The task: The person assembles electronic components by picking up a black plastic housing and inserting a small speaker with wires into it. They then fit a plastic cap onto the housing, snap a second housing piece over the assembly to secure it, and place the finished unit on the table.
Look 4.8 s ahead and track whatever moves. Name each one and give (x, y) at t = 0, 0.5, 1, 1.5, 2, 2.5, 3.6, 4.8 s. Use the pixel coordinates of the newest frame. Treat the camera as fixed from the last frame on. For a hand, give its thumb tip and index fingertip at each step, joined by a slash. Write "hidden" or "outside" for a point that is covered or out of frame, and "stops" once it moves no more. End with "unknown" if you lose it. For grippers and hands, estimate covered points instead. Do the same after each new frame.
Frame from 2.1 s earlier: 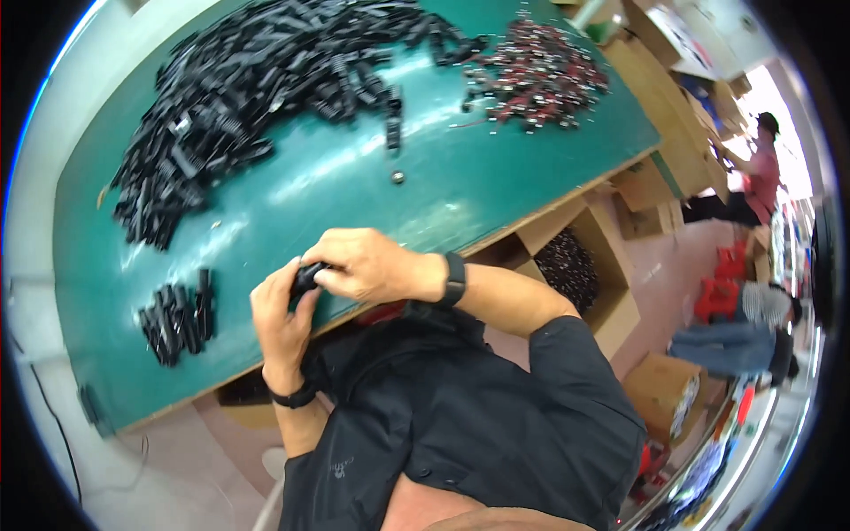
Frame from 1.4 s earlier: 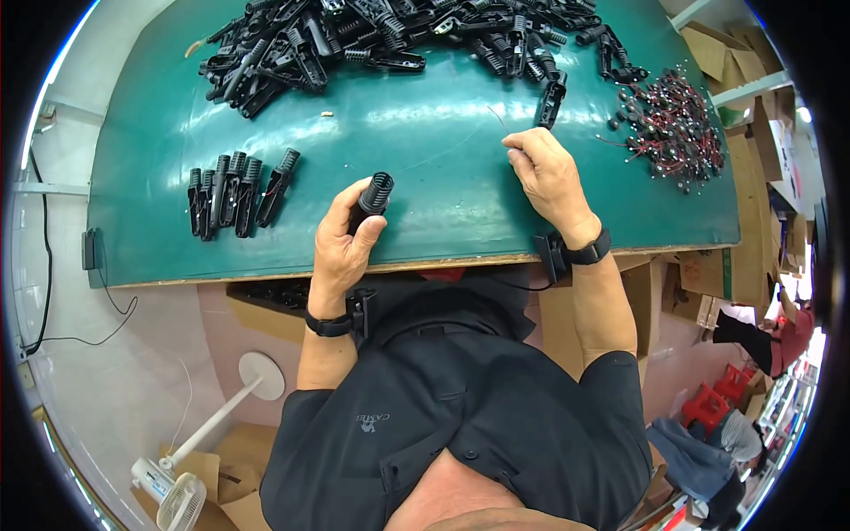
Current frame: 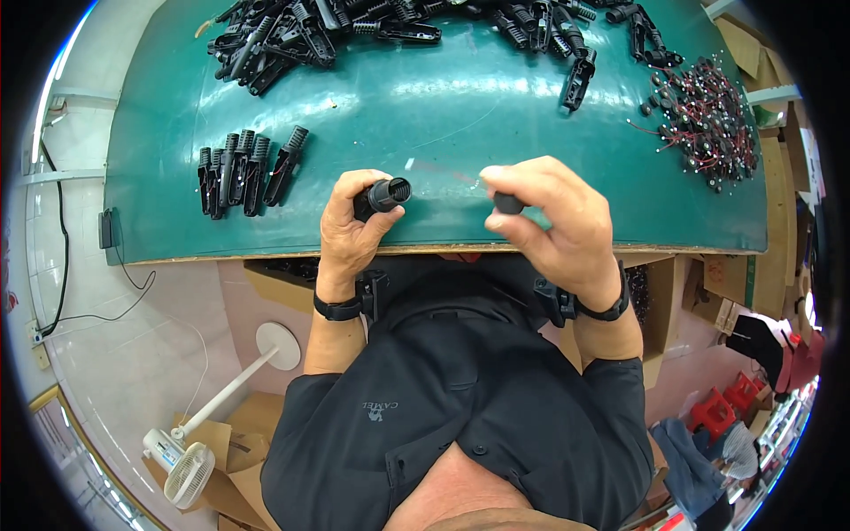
black ribbed plastic housing: (380, 198) (397, 190) (411, 189) (407, 187) (400, 197) (399, 198) (376, 190) (396, 194)
small round speaker with wires: (507, 202) (501, 210) (497, 208) (485, 190) (458, 205) (451, 206) (437, 196) (464, 188)
left hand: (403, 211)/(379, 178) (419, 204)/(400, 166) (427, 203)/(413, 166) (418, 207)/(405, 164) (406, 213)/(392, 174) (402, 214)/(390, 177) (400, 205)/(366, 170) (412, 205)/(386, 172)
right hand: (495, 209)/(494, 162) (484, 232)/(478, 191) (482, 228)/(475, 196) (469, 210)/(459, 175) (457, 218)/(439, 187) (450, 219)/(435, 186) (455, 235)/(440, 204) (448, 208)/(443, 175)

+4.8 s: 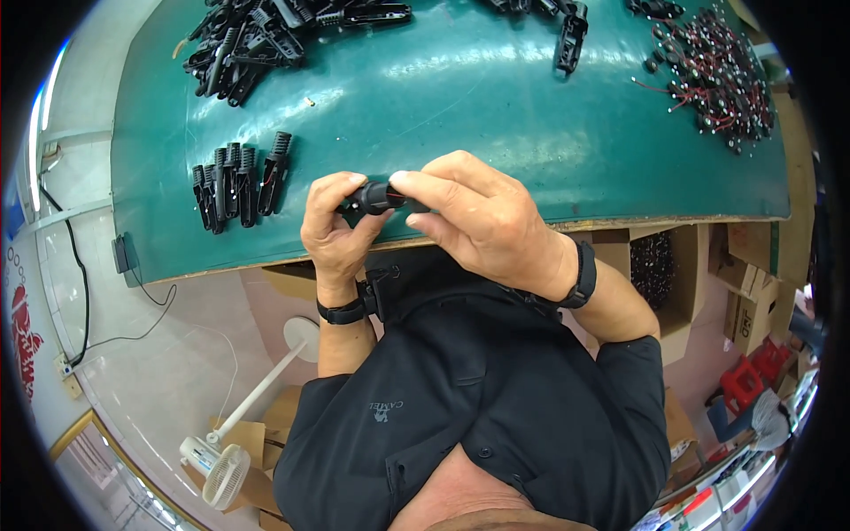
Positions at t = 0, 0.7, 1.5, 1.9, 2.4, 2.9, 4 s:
black ribbed plastic housing: (371, 200) (394, 198) (401, 201) (407, 201) (409, 202) (413, 200) (398, 196)
small round speaker with wires: (416, 206) (404, 186) (408, 195) (422, 192) (425, 196) (430, 195) hidden
left hand: (391, 209)/(355, 180) (386, 227)/(362, 191) (378, 233)/(356, 200) (385, 232)/(365, 199) (390, 235)/(369, 200) (392, 233)/(372, 200) (392, 226)/(370, 192)
right hand: (417, 218)/(399, 186) (406, 198)/(393, 169) (410, 204)/(396, 179) (421, 199)/(414, 179) (424, 204)/(415, 185) (431, 198)/(421, 182) (406, 232)/(412, 160)

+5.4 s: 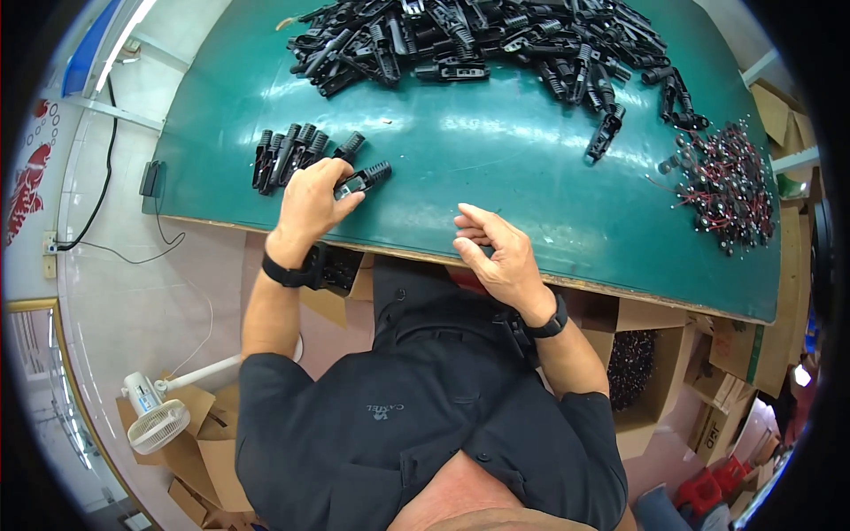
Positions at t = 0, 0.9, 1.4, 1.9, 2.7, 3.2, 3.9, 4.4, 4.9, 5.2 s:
black ribbed plastic housing: (360, 182) (328, 166) stops
black ribbed plastic housing: (452, 72) (442, 94) (493, 165) (533, 166) (429, 176) (428, 194) (437, 206) stops
small round speaker with wires: hidden hidden hidden (644, 149) (552, 184) (550, 189) (527, 198) (513, 199) (500, 193) (493, 197)
left hand: (357, 197)/(348, 177) (377, 180)/(362, 152) (484, 189)/(477, 149) (532, 200)/(533, 152) (417, 184)/(428, 162) (429, 212)/(430, 181) (439, 217)/(445, 186) (443, 219)/(447, 190) (437, 220)/(442, 194) (433, 224)/(435, 200)
right hand: (459, 240)/(461, 206) (457, 103)/(458, 106) (647, 152)/(655, 144) (644, 152)/(644, 144) (553, 194)/(554, 172) (552, 189)/(544, 165) (530, 204)/(526, 180) (514, 204)/(512, 183) (504, 206)/(496, 178) (496, 207)/(486, 183)

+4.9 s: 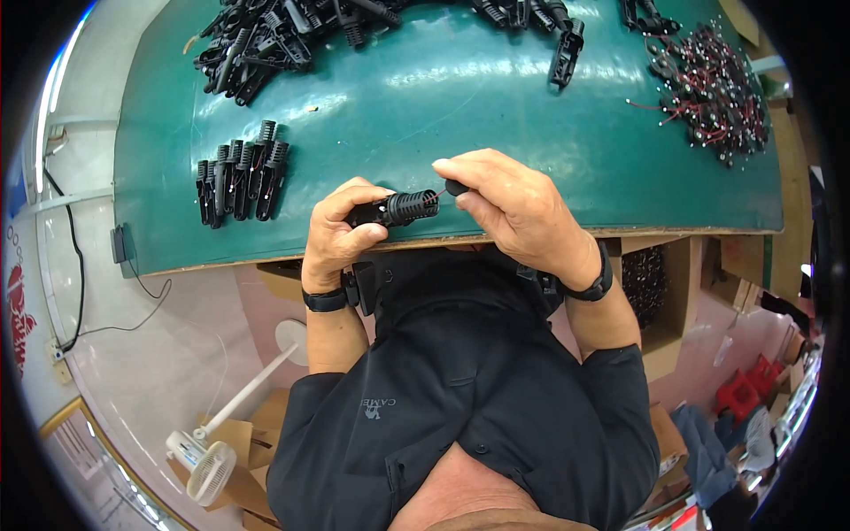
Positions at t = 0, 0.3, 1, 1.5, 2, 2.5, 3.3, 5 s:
black ribbed plastic housing: (394, 210) (398, 209) (401, 208) (399, 208) (393, 203) (390, 198) (402, 208) (268, 173)
small round speaker with wires: (457, 186) (449, 190) (437, 196) (434, 197) (424, 189) hidden hidden hidden
left hand: (390, 233)/(389, 194) (388, 235)/(383, 203) (389, 234)/(382, 206) (388, 232)/(382, 206) (386, 225)/(379, 204) (383, 220)/(372, 200) (396, 229)/(386, 207) (273, 195)/(249, 183)
right hand: (466, 198)/(444, 169) (457, 200)/(434, 177) (446, 210)/(431, 190) (436, 210)/(423, 190) (419, 211)/(416, 158) (404, 227)/(418, 151) (383, 247)/(412, 126) (452, 170)/(452, 109)

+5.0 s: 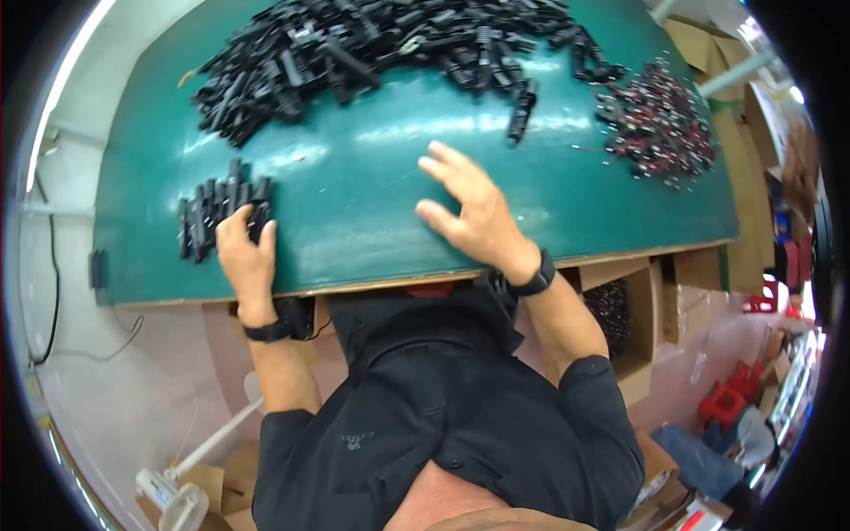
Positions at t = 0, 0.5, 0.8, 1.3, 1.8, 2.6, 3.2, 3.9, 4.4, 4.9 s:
black ribbed plastic housing: (522, 113) (566, 120) (450, 184) (379, 195) (363, 198) (371, 230) (368, 246) (382, 254) stops
small round speaker with wires: hidden hidden hidden hidden (591, 120) (472, 201) (451, 248) (452, 248) (442, 242) (418, 237)
left hand: (272, 223)/(252, 209) (357, 219)/(343, 198) (441, 205)/(437, 183) (381, 197)/(379, 176) (367, 211)/(360, 187) (379, 246)/(369, 210) (376, 261)/(373, 222) (389, 269)/(388, 229) (390, 269)/(388, 231) (377, 270)/(373, 237)
right hand: (431, 207)/(433, 158) (549, 147)/(557, 131) (470, 235)/(467, 224) (593, 117)/(596, 102) (587, 117)/(585, 109) (479, 205)/(461, 187) (460, 252)/(440, 248) (455, 250)/(440, 248) (447, 247)/(430, 240) (427, 245)/(408, 228)

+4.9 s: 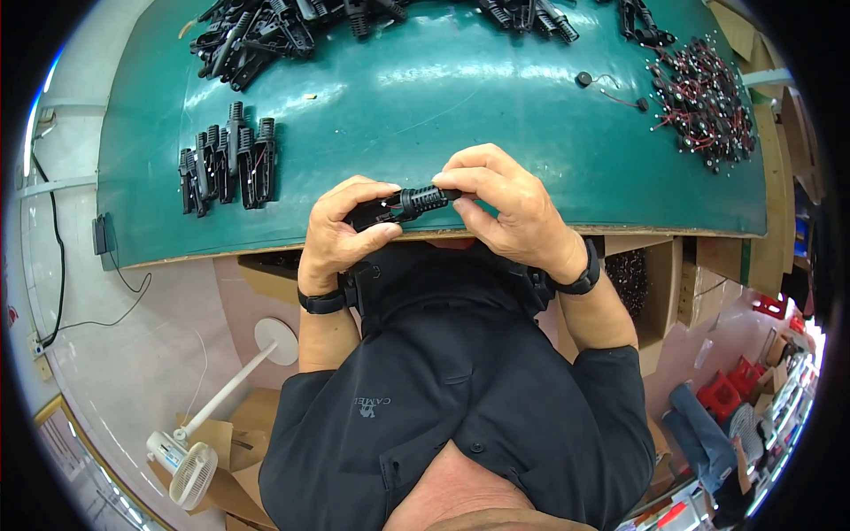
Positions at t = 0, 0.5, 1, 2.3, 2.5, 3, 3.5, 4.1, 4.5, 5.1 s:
black ribbed plastic housing: (401, 206) (391, 208) (396, 207) (398, 204) (394, 194) (387, 192) (401, 201) (395, 199) (391, 202) (329, 165)
small round speaker with wires: (452, 192) (441, 193) (443, 195) (445, 193) (437, 178) hidden hidden hidden hidden hidden
left hand: (398, 230)/(393, 190) (391, 231)/(386, 192) (393, 230)/(388, 194) (396, 227)/(391, 191) (395, 220)/(385, 184) (391, 217)/(380, 183) (408, 222)/(399, 189) (397, 219)/(389, 186) (392, 224)/(383, 192) (342, 189)/(324, 164)
right hand: (462, 202)/(440, 181) (448, 204)/(435, 184) (450, 197)/(437, 182) (449, 204)/(438, 181) (436, 214)/(429, 168) (424, 225)/(425, 157) (400, 236)/(422, 122) (393, 247)/(424, 121) (397, 258)/(424, 121) (419, 236)/(446, 120)

